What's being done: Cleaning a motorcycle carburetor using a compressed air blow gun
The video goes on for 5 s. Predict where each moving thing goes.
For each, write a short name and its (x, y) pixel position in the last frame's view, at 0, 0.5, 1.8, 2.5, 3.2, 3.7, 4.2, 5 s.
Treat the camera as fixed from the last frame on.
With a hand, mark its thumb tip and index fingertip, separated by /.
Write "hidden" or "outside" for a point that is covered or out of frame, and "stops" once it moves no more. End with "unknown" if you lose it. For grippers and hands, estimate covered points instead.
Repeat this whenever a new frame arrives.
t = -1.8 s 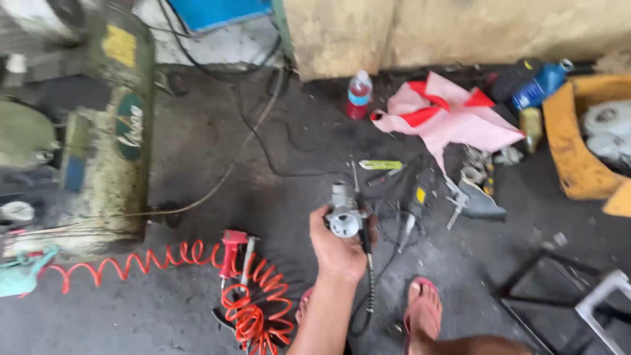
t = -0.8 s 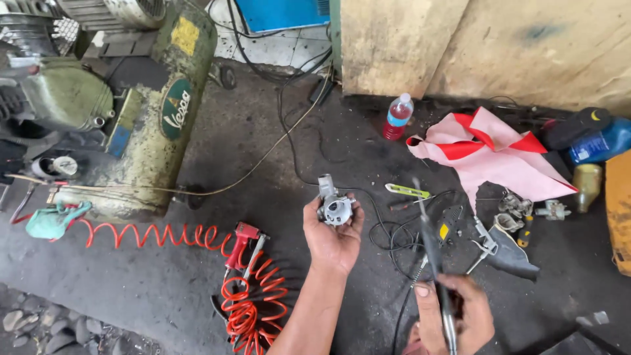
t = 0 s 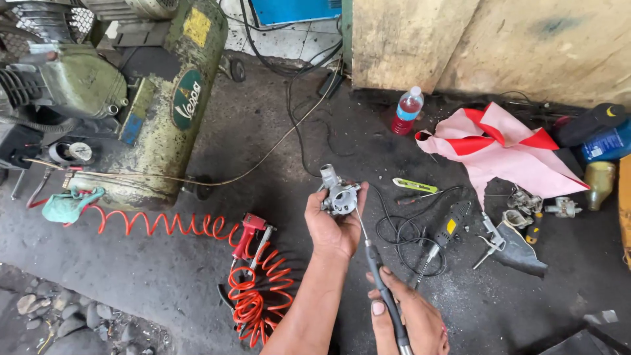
black flex-shaft rotary tool handpiece: (384, 286) (371, 282) (372, 281) (374, 279) (378, 276) stops
right hand: (379, 298)/(381, 269) (364, 281)/(372, 266) (366, 274)/(369, 265) (367, 276)/(370, 266) (371, 272)/(373, 261) stops

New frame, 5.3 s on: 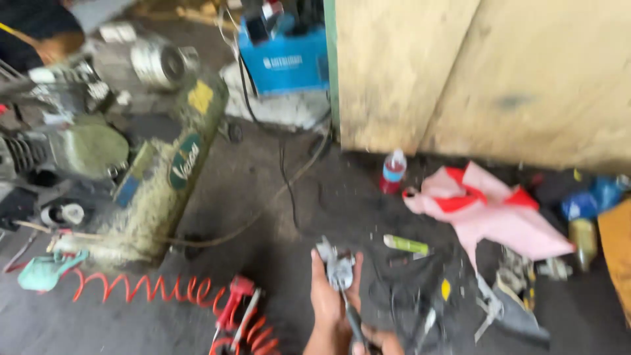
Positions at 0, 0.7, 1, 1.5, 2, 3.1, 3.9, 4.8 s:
black flex-shaft rotary tool handpiece: outside (371, 354) (370, 353) (375, 353) (375, 350) (383, 347) (382, 349) (370, 353)
left hand: (312, 254)/(335, 250) (308, 251)/(329, 248) (309, 251)/(331, 248) (314, 253)/(336, 249) (311, 252)/(334, 248) (321, 245)/(330, 256) (334, 260)/(341, 263) (319, 252)/(343, 257)

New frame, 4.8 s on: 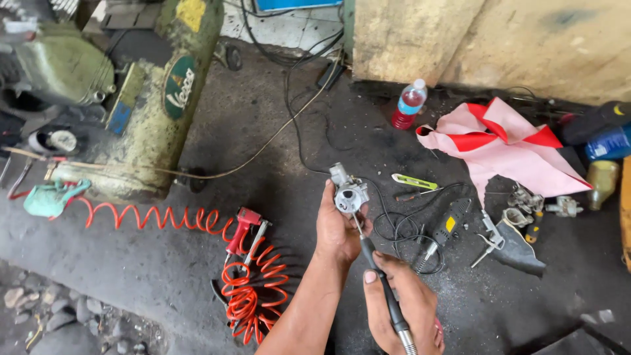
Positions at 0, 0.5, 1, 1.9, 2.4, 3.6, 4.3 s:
silver carburetor body: (349, 193) (353, 202) (354, 202) (352, 208) stops
left hand: (329, 181)/(355, 186) (319, 179)/(354, 184) (319, 195)/(345, 194) (325, 193)/(342, 196) stops

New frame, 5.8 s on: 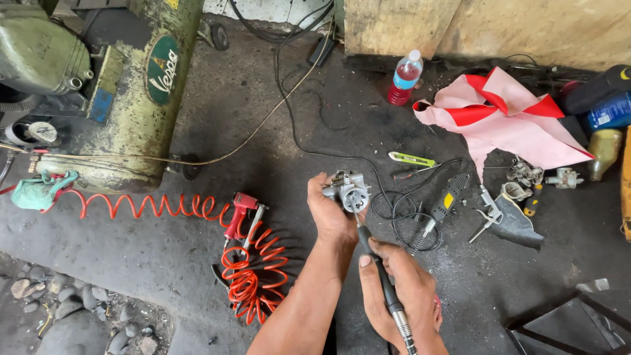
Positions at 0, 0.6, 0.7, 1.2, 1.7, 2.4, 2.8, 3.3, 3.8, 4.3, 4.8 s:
silver carburetor body: (351, 192) (352, 193) (350, 192) (351, 192) (353, 192) (353, 192) (352, 193) (343, 180) (356, 167) (355, 177) (362, 184)
black flex-shaft rotary tool handpiece: (379, 264) (378, 264) (381, 263) (383, 261) (388, 261) (384, 263) (385, 264) (396, 270) (425, 282) (405, 276) (394, 256)
left hand: (324, 174)/(339, 177) (325, 175)/(338, 179) (324, 175)/(338, 179) (325, 180)/(340, 183) (328, 180)/(340, 179) (327, 178)/(338, 182) (327, 180)/(341, 181) (323, 183)/(346, 165) (328, 166)/(351, 150) (333, 159)/(353, 162) (348, 163)/(358, 170)
right hand: (368, 259)/(374, 242) (367, 259)/(372, 241) (368, 259)/(372, 241) (371, 257)/(375, 239) (374, 257)/(379, 240) (373, 259)/(377, 240) (372, 259)/(377, 241) (387, 270)/(391, 251) (421, 283)/(425, 261) (395, 271)/(402, 251) (384, 253)/(390, 235)

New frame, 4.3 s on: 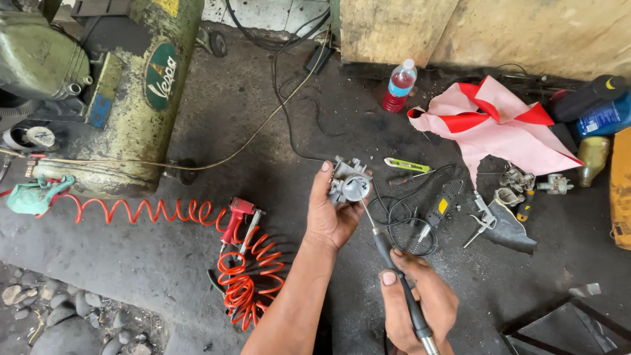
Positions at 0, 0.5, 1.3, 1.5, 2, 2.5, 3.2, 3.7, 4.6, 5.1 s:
silver carburetor body: (351, 182) (358, 189) (364, 194) stops
black flex-shaft rotary tool handpiece: (399, 279) (389, 260) (390, 263) (391, 263) (398, 262) stops
left hand: (330, 164)/(349, 168) (344, 169)/(354, 175) (350, 173)/(357, 180) (352, 174)/(358, 180) stops
right hand: (389, 275)/(397, 255) (379, 257)/(385, 239) (380, 258)/(385, 241) (382, 258)/(387, 242) (386, 258)/(390, 242) stops

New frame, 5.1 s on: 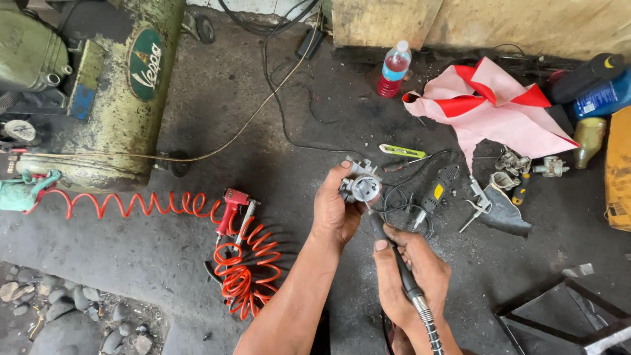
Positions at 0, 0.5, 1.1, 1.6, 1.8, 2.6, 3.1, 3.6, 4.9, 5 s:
silver carburetor body: (362, 182) (361, 183) (363, 184) (359, 188) (362, 189) (366, 194) (363, 192) (365, 193) (356, 181) (345, 174)
black flex-shaft rotary tool handpiece: (392, 249) (394, 250) (401, 248) (402, 254) (397, 254) (394, 254) (394, 252) (395, 254) (414, 267) (426, 276)
left hand: (347, 163)/(355, 168) (348, 163)/(355, 168) (352, 164)/(356, 170) (355, 152)/(331, 181) (356, 153)/(347, 179) (361, 157)/(351, 180) (359, 156)/(353, 179) (361, 157)/(352, 180) (348, 158)/(349, 166) (333, 155)/(340, 162)
right hand: (382, 244)/(385, 232) (383, 243)/(386, 231) (389, 243)/(391, 231) (391, 246)/(394, 232) (385, 248)/(389, 235) (384, 248)/(386, 236) (383, 246)/(387, 235) (385, 247)/(388, 237) (407, 260)/(410, 247) (421, 266)/(426, 252)

